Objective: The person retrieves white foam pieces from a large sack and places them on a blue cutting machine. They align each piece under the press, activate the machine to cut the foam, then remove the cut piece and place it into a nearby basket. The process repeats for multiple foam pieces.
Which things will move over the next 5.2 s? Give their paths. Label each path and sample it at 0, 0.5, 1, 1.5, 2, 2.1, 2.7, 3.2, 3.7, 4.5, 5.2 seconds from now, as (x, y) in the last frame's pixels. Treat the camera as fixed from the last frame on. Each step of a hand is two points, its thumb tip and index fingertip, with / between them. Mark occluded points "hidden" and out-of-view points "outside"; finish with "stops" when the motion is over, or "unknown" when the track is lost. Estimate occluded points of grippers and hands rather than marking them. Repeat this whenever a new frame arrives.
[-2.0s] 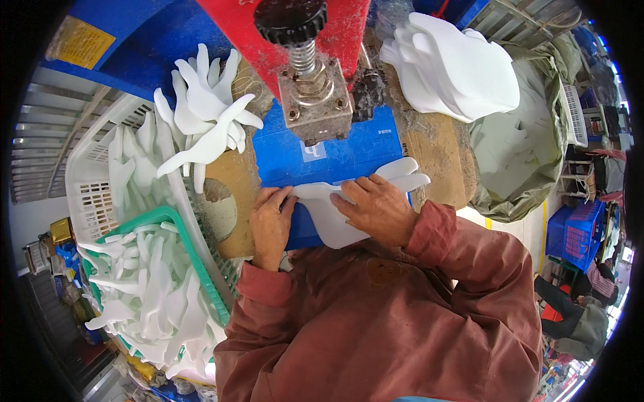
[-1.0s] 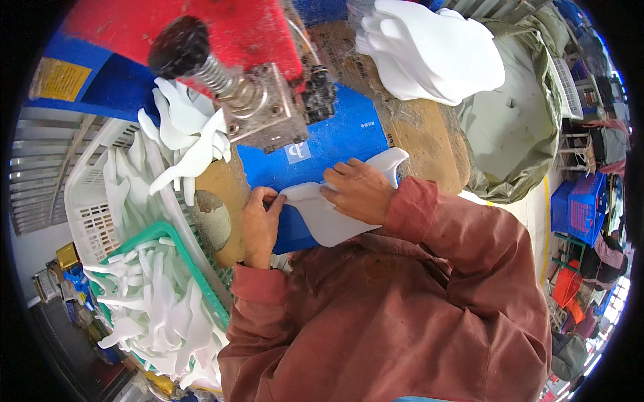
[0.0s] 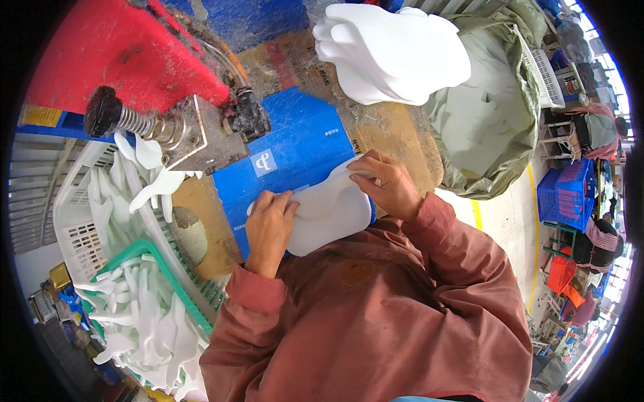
wide white foam panel: (320, 216) (318, 218) (314, 216) (316, 212) (317, 210) (318, 209) (322, 208) (328, 210) (305, 241) (54, 227) hidden
narrow curved white foam pad: (316, 200) (315, 200) (308, 200) (310, 197) (310, 196) (311, 196) (310, 194) (316, 196) (308, 231) (52, 221) hidden
left hand: (293, 204)/(288, 192) (295, 205)/(290, 197) (327, 200)/(325, 181) (341, 201)/(340, 181) (339, 202)/(338, 181) (336, 202)/(336, 181) (326, 197)/(330, 184) (338, 201)/(324, 174) (305, 252)/(295, 228) (74, 268)/(59, 266) (113, 276)/(100, 243)
right hand: (356, 180)/(352, 172) (348, 173)/(346, 168) (349, 175)/(345, 168) (368, 173)/(369, 162) (367, 167)/(367, 162) (364, 166)/(365, 162) (353, 164)/(351, 153) (362, 187)/(355, 173) (364, 207)/(350, 198) (364, 201)/(349, 188) (397, 70)/(399, 50)

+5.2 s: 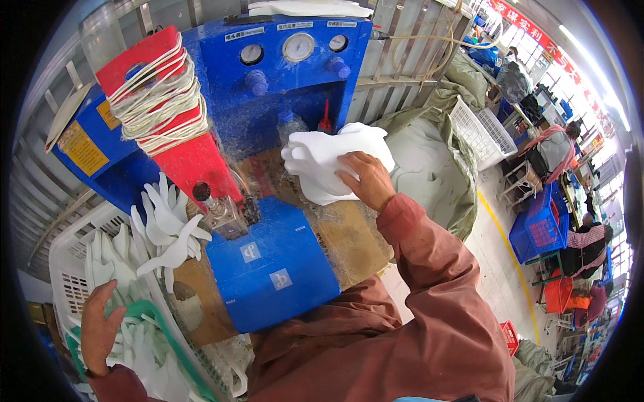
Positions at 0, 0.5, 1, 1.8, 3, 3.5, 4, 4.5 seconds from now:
wide white foam panel: (344, 154) (426, 93) (274, 277) (220, 305) (246, 249) (267, 251) (288, 253) (311, 258)
left hand: (119, 317)/(111, 287) (272, 321)/(262, 280) (267, 307)/(256, 286) (200, 329)/(183, 310) (215, 266)/(207, 245) (231, 269)/(221, 246) (252, 269)/(241, 244) (277, 271)/(267, 248)
right hand: (340, 176)/(341, 161) (441, 126)/(444, 112) (340, 289)/(332, 270) (252, 266)/(242, 253) (285, 212)/(282, 198) (307, 216)/(302, 206) (332, 223)/(325, 212) (356, 231)/(349, 219)

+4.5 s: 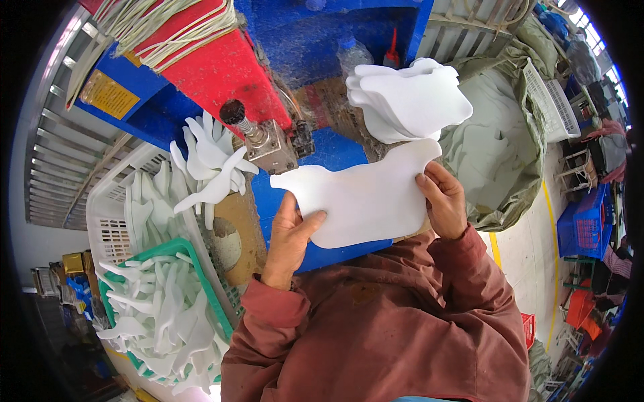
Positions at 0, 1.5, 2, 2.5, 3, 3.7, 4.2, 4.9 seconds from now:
wide white foam panel: (364, 201) (336, 222) (339, 223) (339, 223) (331, 237) (333, 240) (332, 239) (339, 234)
narrow curved white foam pad: (216, 189) hidden (353, 257) (334, 237) (330, 216) stops
right hand: (419, 178)/(412, 164) (376, 223)/(374, 208) (357, 279)/(346, 247) (339, 259)/(322, 231) (325, 242)/(312, 219) (325, 239)/(319, 217) (326, 231)/(325, 219) (360, 216)/(356, 204)

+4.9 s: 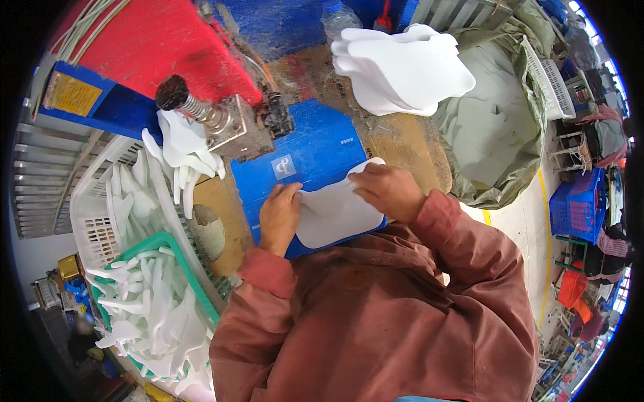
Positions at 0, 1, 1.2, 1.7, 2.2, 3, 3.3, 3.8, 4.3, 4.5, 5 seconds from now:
wide white foam panel: (332, 214) (336, 212) (337, 212) (334, 210) (336, 206) (332, 204) (336, 209) (340, 212) (251, 272) (91, 258) (94, 222)
narrow curved white foam pad: (328, 198) (328, 197) (328, 197) (327, 196) (328, 197) (325, 197) (336, 195) (339, 188) (294, 214) (134, 215) hidden
left hand: (299, 195)/(299, 185) (338, 200)/(330, 183) (339, 200)/(332, 184) (348, 198)/(348, 182) (352, 197)/(353, 182) (354, 197)/(355, 185) (356, 194)/(358, 182) (354, 190)/(345, 168) (262, 235)/(264, 216) (119, 257)/(110, 243) (97, 231)/(78, 222)
right hand: (356, 195)/(351, 183) (364, 177)/(361, 168) (363, 176)/(361, 168) (362, 175)/(362, 167) (380, 172)/(379, 167) (383, 165)/(385, 160) (387, 162)/(395, 161) (387, 162)/(382, 152) (382, 222)/(369, 209) (372, 225)/(357, 210) (404, 168)/(400, 145)

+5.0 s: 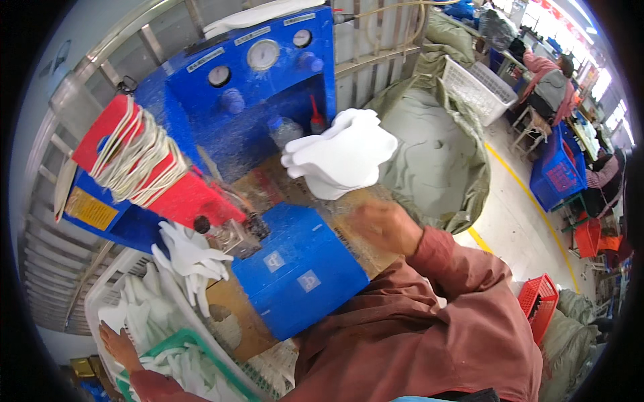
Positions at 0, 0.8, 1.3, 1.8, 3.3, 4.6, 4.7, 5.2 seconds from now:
wide white foam panel: (117, 322) (134, 325) hidden hidden hidden hidden hidden hidden
wide white foam panel: (347, 151) (372, 96) (319, 269) (276, 311) (274, 257) (307, 257) (312, 257) (333, 251)
left hand: (119, 332)/(99, 321) (321, 287)/(309, 258) (312, 300)/(304, 286) (261, 337)/(245, 322) (240, 280)/(232, 262) (270, 280)/(257, 262) (274, 278)/(261, 261) (296, 272)/(287, 257)
right hand: (357, 234)/(348, 218) (394, 117)/(393, 108) (362, 294)/(354, 279) (299, 276)/(300, 275) (301, 217)/(295, 209) (341, 218)/(330, 210) (346, 218)/(334, 210) (369, 215)/(357, 208)

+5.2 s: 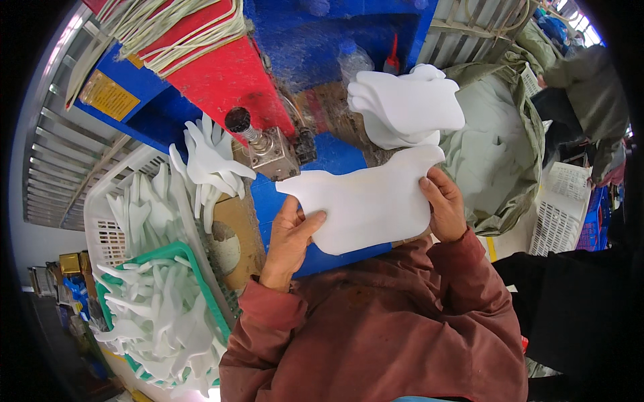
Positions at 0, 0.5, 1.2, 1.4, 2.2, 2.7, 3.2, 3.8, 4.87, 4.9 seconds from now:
wide white foam panel: (368, 204) (370, 209) (340, 229) (340, 227) (338, 232) (347, 227) stops
narrow curved white foam pad: (209, 158) (209, 158) hidden hidden hidden (285, 215) (259, 208) (337, 204) (339, 250) (338, 250)
left hand: (323, 214)/(318, 194) (326, 221)/(322, 210) (201, 176)/(209, 157) (204, 167)/(206, 157) (180, 184)/(178, 158) (260, 232)/(268, 215) (273, 245)/(283, 231) (192, 217)/(194, 187) (316, 253)/(319, 246) (317, 253)/(321, 246)
right hand: (423, 181)/(412, 168) (421, 190)/(411, 180) (386, 223)/(386, 214) (385, 226)/(384, 216) (352, 233)/(342, 219) (315, 219)/(297, 203) (283, 230)/(273, 201) (369, 230)/(353, 211) (355, 267)/(342, 243) (354, 267)/(341, 243)

